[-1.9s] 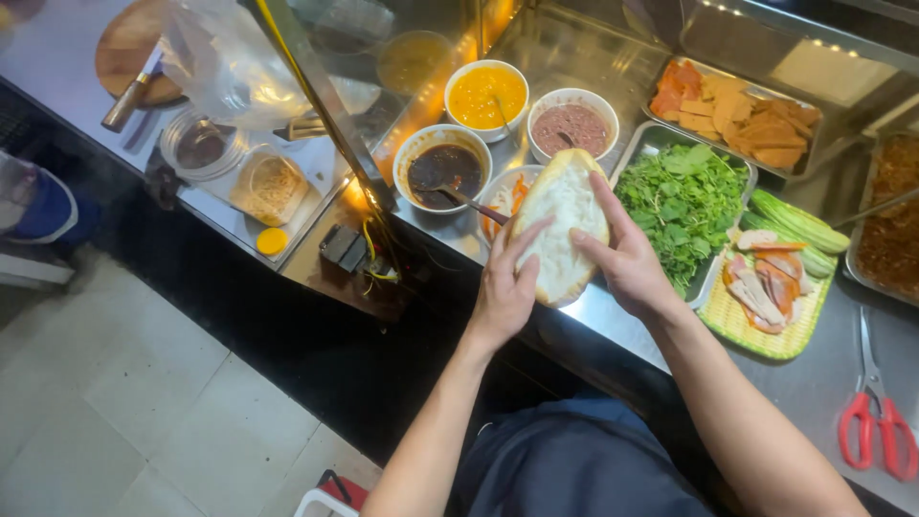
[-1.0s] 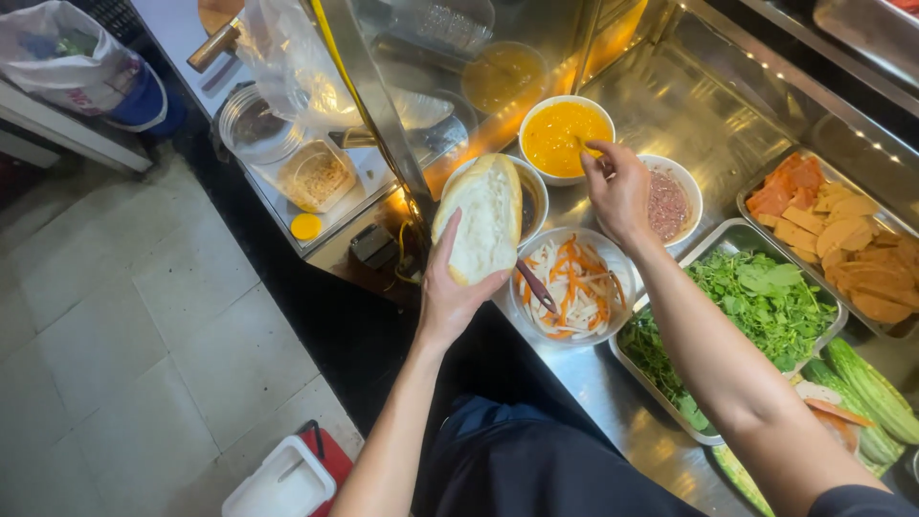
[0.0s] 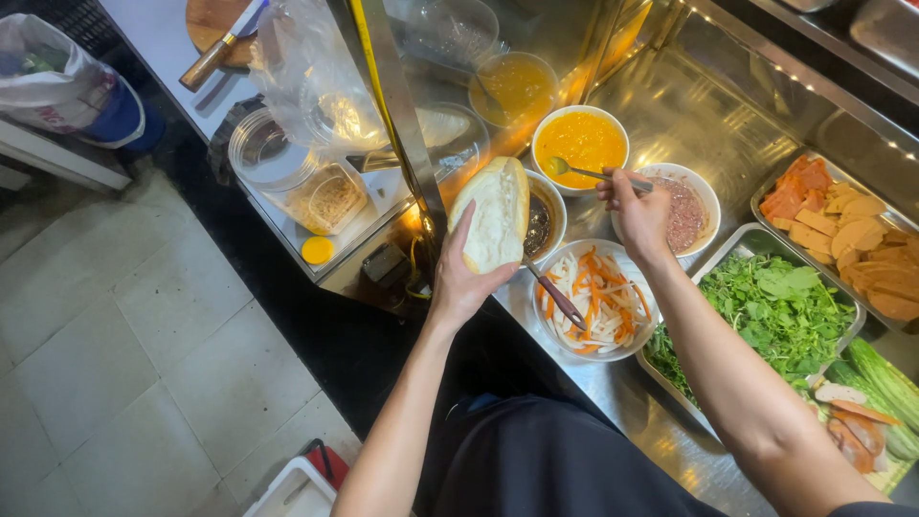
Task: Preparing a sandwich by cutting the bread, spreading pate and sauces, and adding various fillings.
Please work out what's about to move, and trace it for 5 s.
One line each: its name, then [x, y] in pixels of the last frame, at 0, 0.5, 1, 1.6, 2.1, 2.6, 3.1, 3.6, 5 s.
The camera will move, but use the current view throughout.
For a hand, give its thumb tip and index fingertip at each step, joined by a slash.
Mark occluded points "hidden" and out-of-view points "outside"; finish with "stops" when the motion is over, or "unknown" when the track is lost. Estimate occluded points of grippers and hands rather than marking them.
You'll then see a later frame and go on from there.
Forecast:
split baguette roll: [491, 215] [500, 201] [510, 182] [511, 173] [523, 185] [560, 198] [561, 203] [568, 207] [603, 189]
metal spoon with yellow butter: [595, 175] [596, 184] [559, 278] [563, 261] [569, 181] stops
metal pate spoon: [666, 242] [666, 242] [666, 242] [666, 242] [666, 242] [682, 229] [672, 242] [677, 250] [688, 170]
left hand: [517, 264]/[469, 197] [525, 249]/[481, 181] [527, 251]/[494, 157] [518, 248]/[491, 155] [542, 249]/[504, 162] [574, 258]/[540, 174] [577, 263]/[541, 179] [581, 265]/[547, 179] [588, 259]/[587, 164]
right hand: [617, 173]/[605, 170] [631, 181]/[617, 179] [591, 290]/[577, 282] [582, 283]/[569, 272] [588, 222]/[597, 187] [690, 236]/[689, 229] [679, 247]/[669, 245] [692, 255]/[674, 249] [710, 200]/[701, 188]

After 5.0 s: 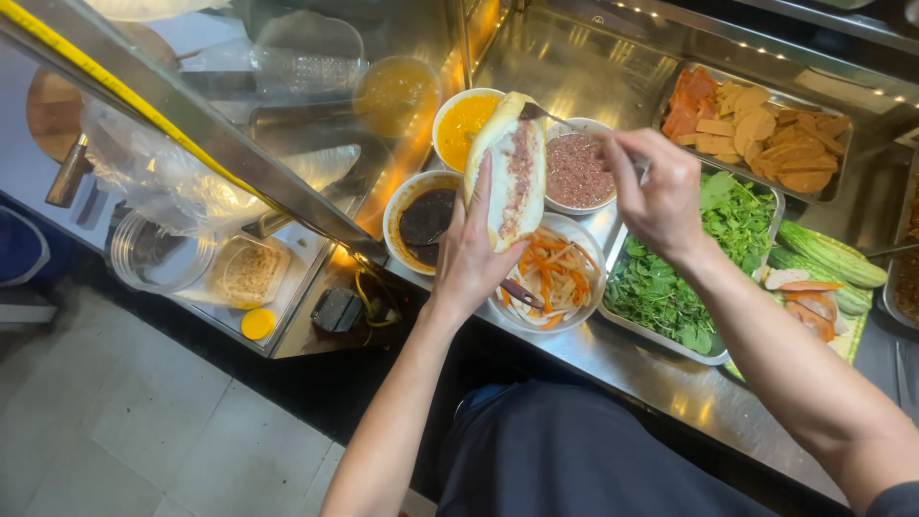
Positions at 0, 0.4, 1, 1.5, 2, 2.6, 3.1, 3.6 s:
split baguette roll: [508, 169] [487, 154] [444, 154] [510, 175] [783, 311] outside outside outside
metal pate spoon: [577, 126] [543, 233] [530, 244] [610, 209] [586, 196] stops
left hand: [520, 240]/[483, 151] [514, 228]/[456, 124] [487, 223]/[414, 124] [528, 264]/[486, 150] [726, 397]/[738, 262] outside outside [905, 474]/[892, 365]
right hand: [608, 147]/[597, 137] [577, 272]/[565, 263] [586, 273]/[570, 265] [614, 217]/[615, 198] outside outside outside outside

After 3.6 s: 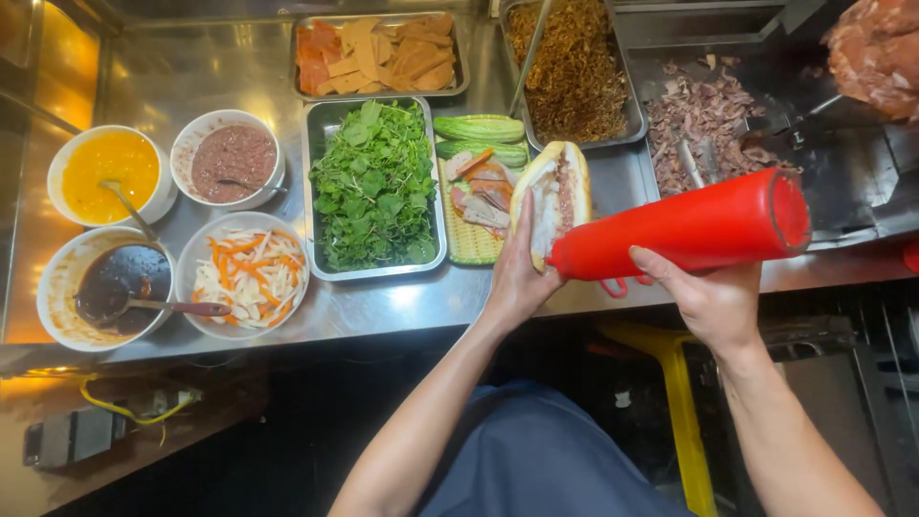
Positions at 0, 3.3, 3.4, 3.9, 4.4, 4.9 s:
split baguette roll: [553, 201] outside stops
split baguette roll: hidden hidden hidden [439, 85] [485, 144] [433, 159]
red squeeze bottle: [675, 230] hidden hidden [851, 255] stops
red-handled scissors: [620, 283] [620, 283] [620, 283] [620, 283] [622, 225] [599, 232]
right hand: [639, 249]/[665, 232] [740, 229]/[725, 217] [709, 214]/[694, 214] [617, 227]/[618, 219] [596, 267]/[611, 237] [569, 270]/[579, 248]

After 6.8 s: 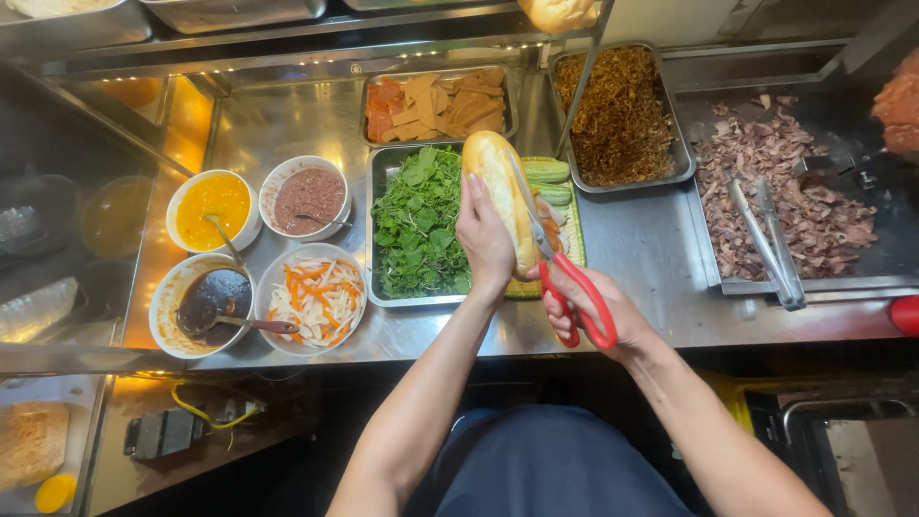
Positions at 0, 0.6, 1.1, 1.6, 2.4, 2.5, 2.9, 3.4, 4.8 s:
split baguette roll: [501, 201] [523, 214] [498, 215] [549, 225] [604, 244] [602, 249] [582, 242] [540, 237] [160, 319]
red-handled scissors: [549, 256] [565, 235] [593, 283] [663, 269] [667, 277] stops
left hand: [471, 181]/[463, 167] [498, 192]/[493, 164] [468, 190]/[469, 195] [555, 247]/[523, 196] [603, 271]/[592, 213] [588, 262]/[587, 208] [553, 260]/[594, 251] [522, 283]/[509, 208] [220, 341]/[134, 324]
right hand: [550, 266]/[543, 293] [586, 235]/[556, 275] [589, 304]/[595, 288] [648, 296]/[663, 283] [607, 259]/[640, 180] [610, 255]/[634, 181] [594, 235]/[600, 202] [547, 251]/[549, 192] [228, 251]/[220, 235]

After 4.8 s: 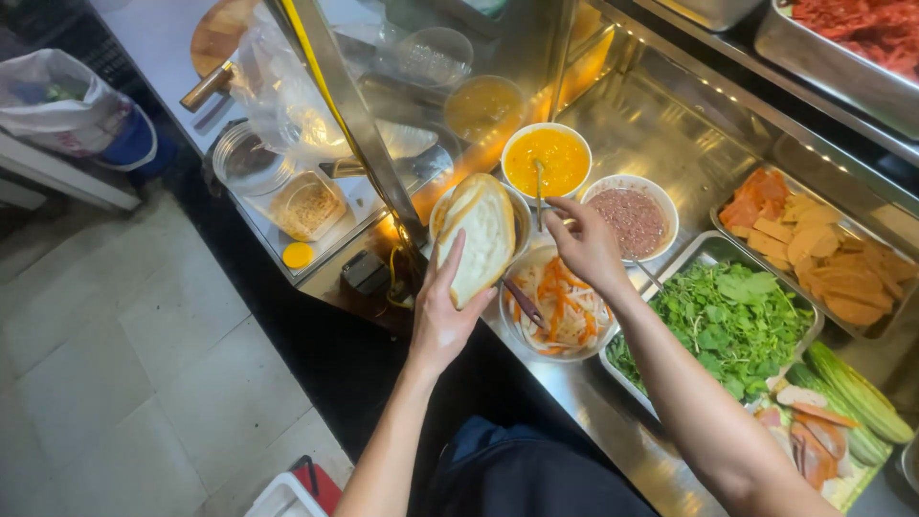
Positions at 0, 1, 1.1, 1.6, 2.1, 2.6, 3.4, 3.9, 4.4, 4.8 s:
split baguette roll: [477, 238] [456, 216] [457, 216] [480, 202] [496, 199] [484, 181] [505, 212] [522, 217] [524, 221] [532, 220]
metal spoon with yellow butter: [540, 192] [540, 181] [550, 180] [533, 188] [561, 184] [502, 279] hidden hidden hidden [540, 161]
metal pate spoon: [645, 270] [645, 270] [645, 270] [645, 270] [645, 270] [645, 270] [621, 248] [628, 236] [627, 245] [631, 250]
left hand: [496, 293]/[460, 226] [471, 266]/[434, 202] [473, 264]/[436, 201] [490, 257]/[466, 180] [492, 264]/[482, 182] [475, 252]/[469, 171] [510, 265]/[489, 191] [527, 271]/[503, 196] [530, 270]/[507, 197] [539, 267]/[519, 195]
right hand: [542, 218]/[546, 199] [550, 179]/[540, 181] [571, 179]/[559, 177] [552, 204]/[544, 197] [580, 189]/[569, 193] [536, 311]/[517, 298] [618, 269]/[632, 245] [629, 242]/[625, 236] [644, 254]/[629, 251] [642, 259]/[629, 257]

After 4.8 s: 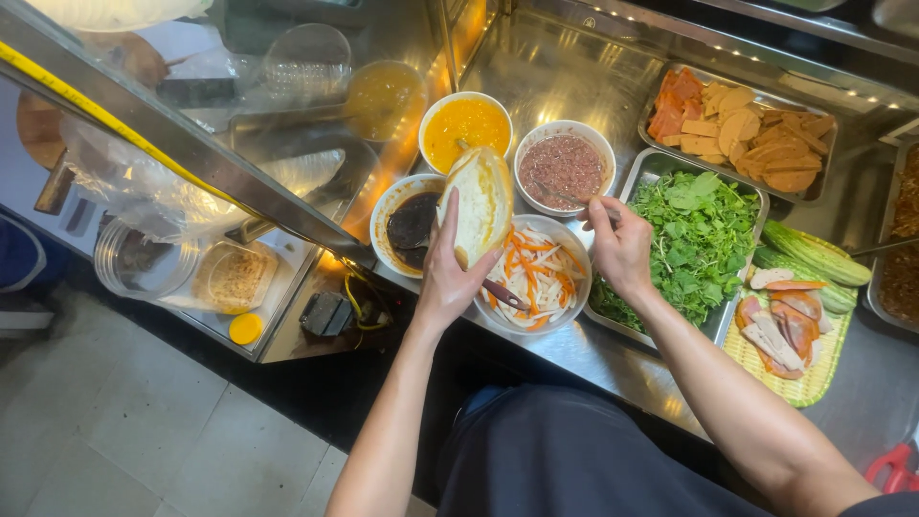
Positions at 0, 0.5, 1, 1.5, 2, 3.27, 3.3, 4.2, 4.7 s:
split baguette roll: [477, 207] [486, 199] [495, 182] [493, 185] [473, 208] [475, 203] [476, 201] [479, 176] [468, 188]
metal pate spoon: [583, 201] [587, 187] [548, 206] [570, 176] [584, 174] [585, 186] [581, 186] [558, 182] [595, 158]
left hand: [501, 252]/[454, 186] [504, 247]/[463, 176] [506, 238]/[467, 151] [494, 253]/[479, 165] [481, 268]/[449, 189] [489, 260]/[455, 177] [491, 259]/[455, 175] [475, 256]/[473, 166] [464, 267]/[460, 193]
right hand: [595, 204]/[581, 205] [633, 184]/[615, 181] [564, 235]/[553, 226] [608, 168]/[596, 166] [606, 173]/[596, 171] [629, 180]/[612, 179] [627, 180]/[611, 178] [591, 179]/[579, 173] [632, 151]/[616, 151]

